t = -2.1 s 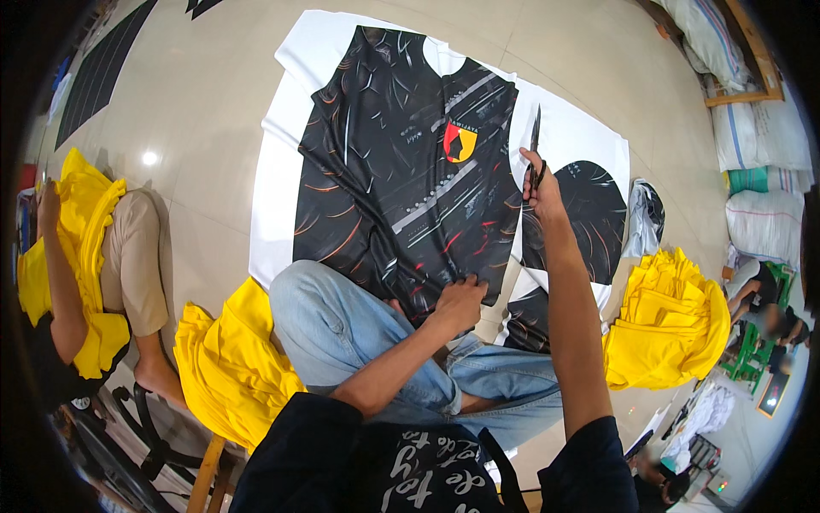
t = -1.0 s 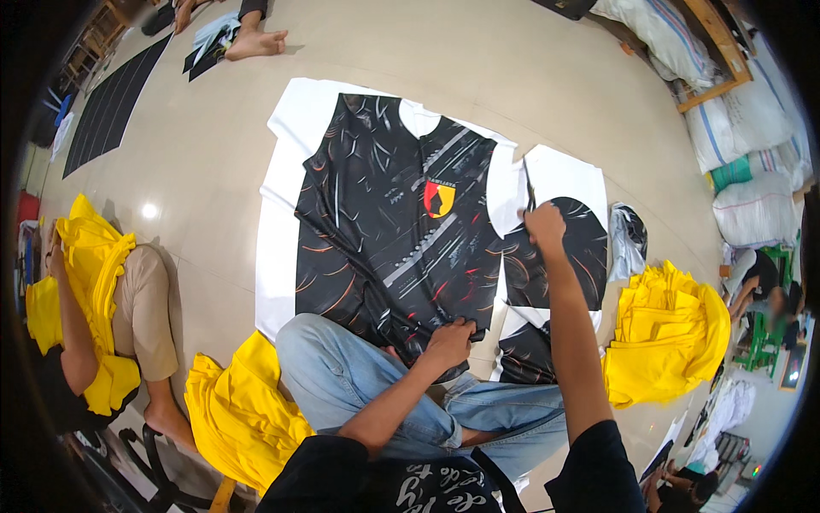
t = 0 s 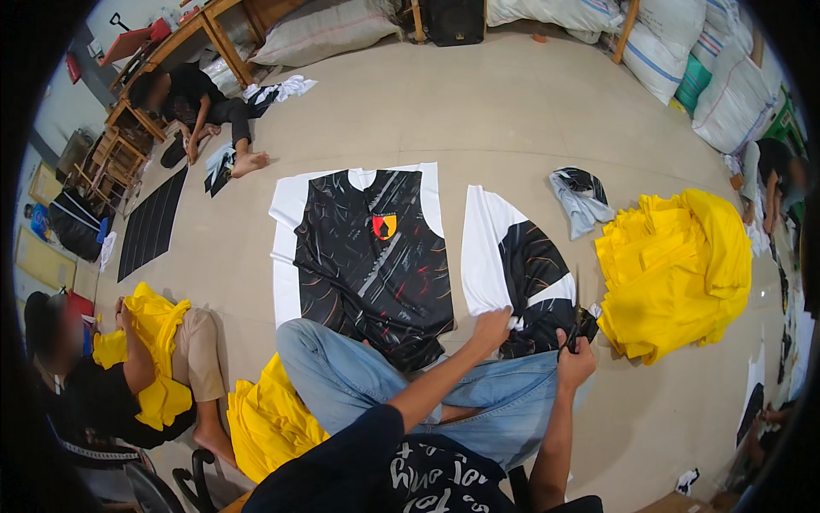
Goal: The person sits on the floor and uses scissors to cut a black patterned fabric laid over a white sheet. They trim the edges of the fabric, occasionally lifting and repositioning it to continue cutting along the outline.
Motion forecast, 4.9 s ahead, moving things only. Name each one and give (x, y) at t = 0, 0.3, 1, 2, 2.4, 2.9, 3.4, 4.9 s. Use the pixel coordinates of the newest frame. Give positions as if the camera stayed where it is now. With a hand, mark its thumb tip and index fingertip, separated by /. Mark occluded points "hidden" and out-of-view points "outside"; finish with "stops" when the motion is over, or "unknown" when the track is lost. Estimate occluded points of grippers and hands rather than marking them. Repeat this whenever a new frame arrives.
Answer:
black scissors: (577, 314) (604, 340) (589, 323) (491, 335) (486, 339) (491, 338) (490, 339) (468, 325)
black and white sleeve fabric piece: (523, 272) (618, 265) (589, 282) stops
left hand: (515, 328)/(515, 312) (612, 305)/(620, 272) (458, 345)/(464, 324) (455, 343)/(452, 322) (454, 345)/(458, 325) (454, 347)/(459, 328) (454, 348)/(458, 329) (428, 369)/(445, 344)
right hand: (568, 331)/(579, 350) (592, 334)/(589, 354) (574, 330)/(581, 352) (492, 345)/(501, 363) (485, 356)/(501, 368) (485, 355)/(503, 367) (482, 356)/(503, 369) (456, 341)/(466, 361)

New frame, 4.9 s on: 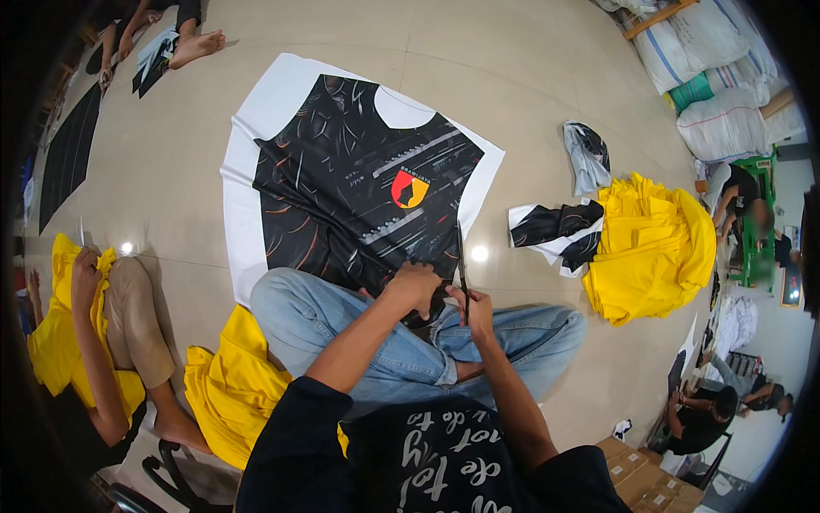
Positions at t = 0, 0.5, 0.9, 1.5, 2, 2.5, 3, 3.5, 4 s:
black scissors: (463, 269) (465, 272) (460, 271) (457, 259) (452, 253) (449, 243) (446, 227) (446, 218) (458, 198)
left hand: (419, 319)/(433, 287) (420, 331)/(437, 297) (413, 338)/(435, 297) stops
right hand: (450, 287)/(458, 309) (453, 293)/(462, 310) (448, 285)/(455, 303) (441, 272)/(446, 290) (436, 258)/(440, 278) (433, 236)/(438, 260) (432, 218)/(432, 246) (435, 204)/(437, 230) (445, 186)/(445, 213)

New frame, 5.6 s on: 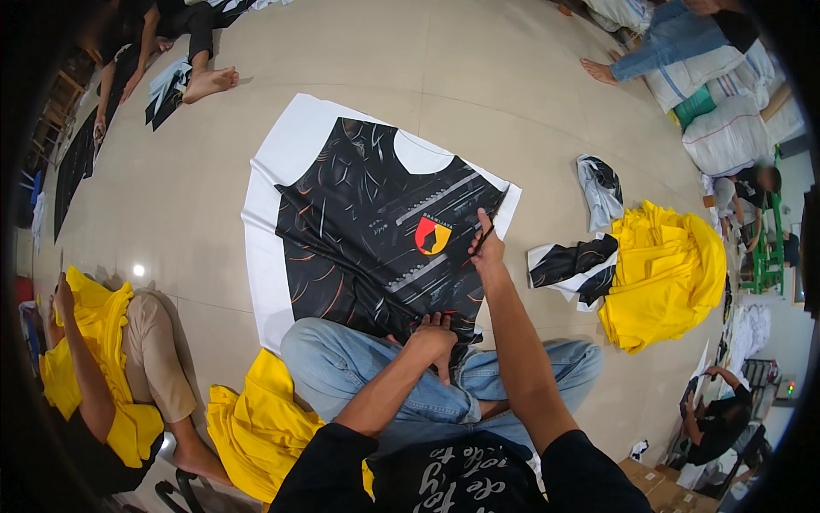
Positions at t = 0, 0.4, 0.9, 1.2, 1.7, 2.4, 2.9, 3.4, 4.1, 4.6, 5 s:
black scissors: (493, 221) (507, 204) (509, 335) (508, 347) (508, 336) (504, 314) (504, 314) (500, 307) (497, 301) (494, 292) (491, 285)
black jersey panel with crest and white border: (381, 226) (383, 223) (377, 233) (375, 242) (362, 246) (366, 254) (364, 256) hidden hidden (364, 256) (364, 256)
narrow white fabric strip: hidden (496, 245) (503, 293) (497, 301) stops
left hand: (436, 384)/(452, 337) (445, 374)/(454, 330) (455, 332)/(441, 302) (460, 314)/(456, 276) (465, 313)/(467, 278) (457, 328)/(474, 286) (458, 328)/(474, 286) unknown
right hand: (479, 208)/(480, 235) (495, 196)/(499, 218) (526, 333)/(509, 361) (496, 367)/(503, 382) (502, 350)/(516, 365) (502, 335)/(517, 345) (500, 336)/(519, 347) (494, 327)/(511, 340) (490, 320)/(506, 335) (485, 308)/(502, 323) (482, 301)/(498, 318)

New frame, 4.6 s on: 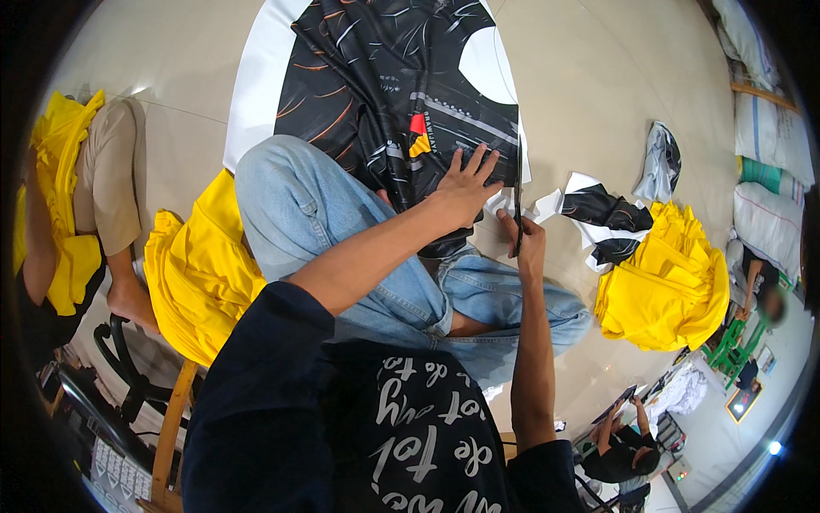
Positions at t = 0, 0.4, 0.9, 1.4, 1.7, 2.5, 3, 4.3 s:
black scissors: (518, 200) (518, 191) (520, 180) (520, 176) (520, 171) (541, 251) (520, 230) (517, 210)
black jersey panel with crest and white border: (387, 97) (387, 98) (387, 98) (388, 99) (387, 99) (384, 109) (388, 117) hidden
left hand: (463, 222)/(499, 184) (466, 221)/(498, 184) (471, 213)/(490, 181) (470, 215)/(491, 180) (470, 214)/(490, 177) (478, 250)/(486, 222) (455, 245)/(490, 198) unknown
right hand: (501, 212)/(509, 238) (501, 203)/(508, 231) (504, 191)/(509, 219) (501, 186)/(512, 213) (501, 178)/(513, 205) (534, 259)/(518, 279) (510, 250)/(516, 269) (503, 230)/(510, 247)

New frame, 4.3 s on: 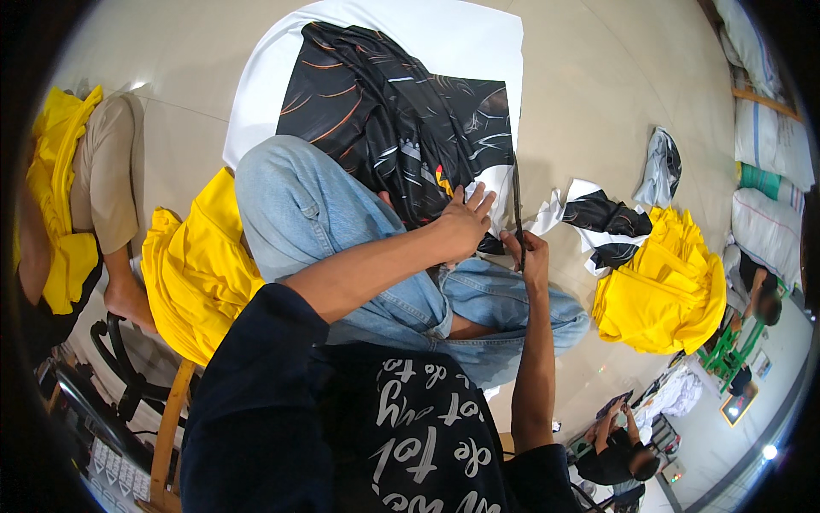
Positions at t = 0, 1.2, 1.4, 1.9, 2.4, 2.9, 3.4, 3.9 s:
black scissors: (518, 213) (517, 198) (516, 197) (518, 185) (517, 171) (516, 156) (517, 137) (514, 130)
right hand: (504, 233)/(510, 249) (501, 215)/(510, 239) (499, 213)/(509, 237) (500, 200)/(510, 223) (499, 183)/(510, 208) (499, 169)/(514, 195) (500, 154)/(514, 180) (496, 145)/(512, 172)

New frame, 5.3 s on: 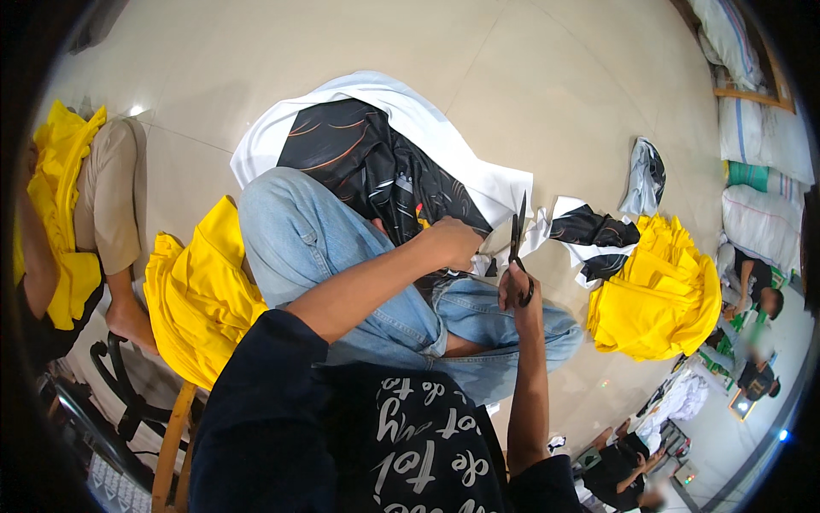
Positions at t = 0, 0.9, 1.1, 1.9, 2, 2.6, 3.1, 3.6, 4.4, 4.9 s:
black scissors: (516, 248) (517, 260) (512, 270) (520, 246) (520, 247) (500, 241) (500, 231) (514, 223) (509, 233) (507, 224)
left hand: (465, 275)/(465, 252) (462, 211)/(477, 169) (467, 242)/(483, 212) (465, 202)/(482, 161) (461, 205)/(474, 148) unknown
right hand: (516, 263)/(503, 283) (506, 279)/(508, 301) (503, 287)/(505, 308) (515, 261)/(516, 284) (516, 261)/(516, 283) (492, 260)/(497, 279) (487, 250)/(491, 264) (508, 246)/(520, 260) (508, 255)/(521, 267) (501, 248)/(519, 262)

